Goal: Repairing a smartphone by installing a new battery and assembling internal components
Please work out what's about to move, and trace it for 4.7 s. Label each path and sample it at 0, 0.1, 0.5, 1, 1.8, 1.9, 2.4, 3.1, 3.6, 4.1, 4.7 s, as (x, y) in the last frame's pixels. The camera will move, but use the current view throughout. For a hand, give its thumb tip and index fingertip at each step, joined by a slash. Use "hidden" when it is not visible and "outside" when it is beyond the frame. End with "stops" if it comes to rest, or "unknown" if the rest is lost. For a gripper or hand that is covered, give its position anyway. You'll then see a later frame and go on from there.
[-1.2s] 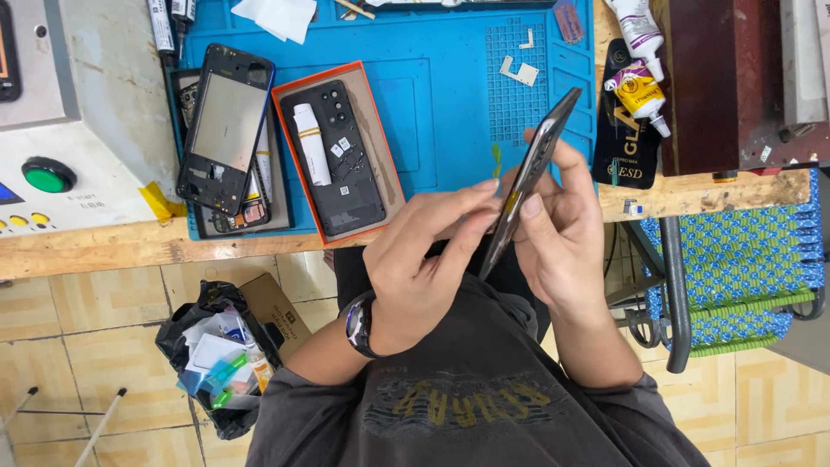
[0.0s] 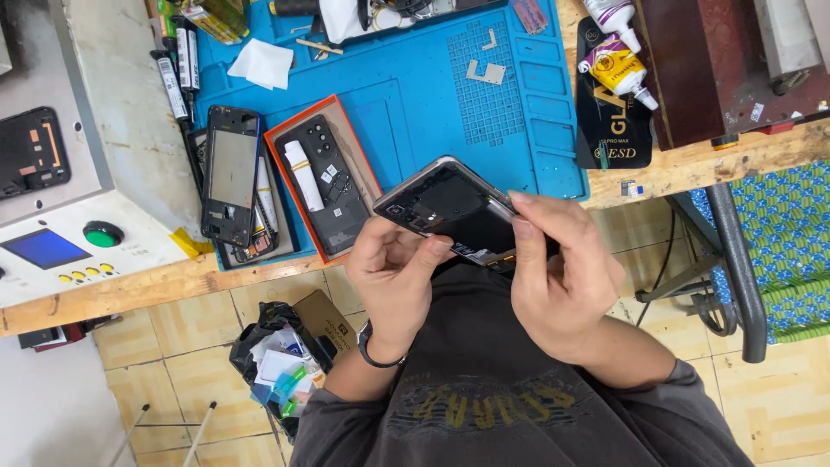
black smartphone without back cover: (467, 218) (469, 216) (466, 216) (457, 206) (455, 204) (451, 200) (470, 193) (483, 199) (481, 208) (493, 192) (470, 208)
small strip of yellow tape: hidden hidden hidden hidden hidden hidden (429, 218) (443, 234) (463, 225) (480, 216) hidden
left hand: (445, 237)/(415, 233) (447, 238)/(417, 231) (444, 237)/(413, 231) (443, 238)/(410, 220) (443, 236)/(411, 217) (443, 233)/(407, 216) (438, 233)/(423, 222) (436, 241)/(423, 234) (428, 243)/(438, 234) (434, 260)/(447, 251) (450, 247)/(465, 238)
right hand: (523, 216)/(523, 201) (525, 216)/(523, 199) (521, 214)/(525, 186) (511, 207)/(509, 183) (511, 204)/(516, 183) (507, 209)/(513, 186) (462, 251)/(497, 149) (464, 262)/(514, 159) (463, 263)/(509, 155) (477, 240)/(505, 149) (474, 253)/(473, 168)

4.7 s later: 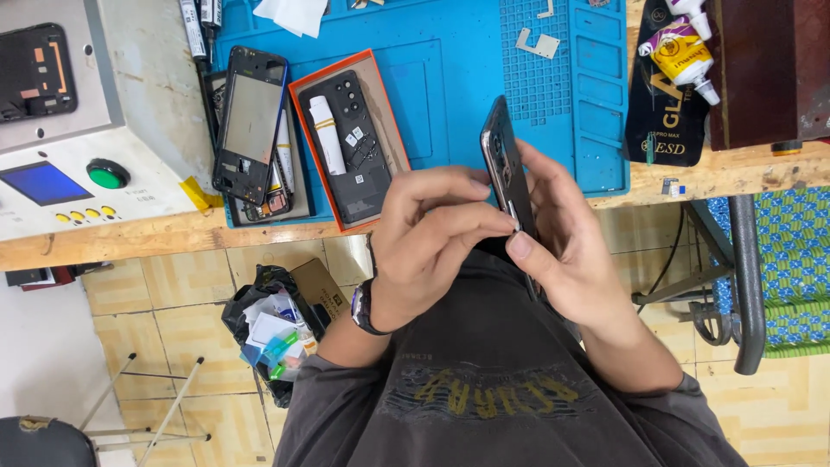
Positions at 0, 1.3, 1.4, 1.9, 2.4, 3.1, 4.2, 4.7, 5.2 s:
black smartphone without back cover: (511, 188) (488, 207) (484, 205) (521, 156) (477, 279) (452, 316) (522, 180) (526, 75) (557, 100)
left hand: (491, 227)/(509, 219) (248, 383)/(249, 389) (249, 390)/(251, 395) (241, 354)/(243, 360) (341, 299)/(330, 214) (409, 336)/(418, 269) (383, 341)/(406, 320) (413, 255)/(414, 239) (424, 295)/(429, 279)
right hand: (512, 237)/(517, 146) (536, 195)/(420, 206) (537, 197)/(419, 200) (562, 165)/(476, 115) (528, 254)/(402, 256) (513, 256)/(396, 305) (565, 172)/(455, 178) (583, 74)/(475, 58) (612, 90)/(495, 99)

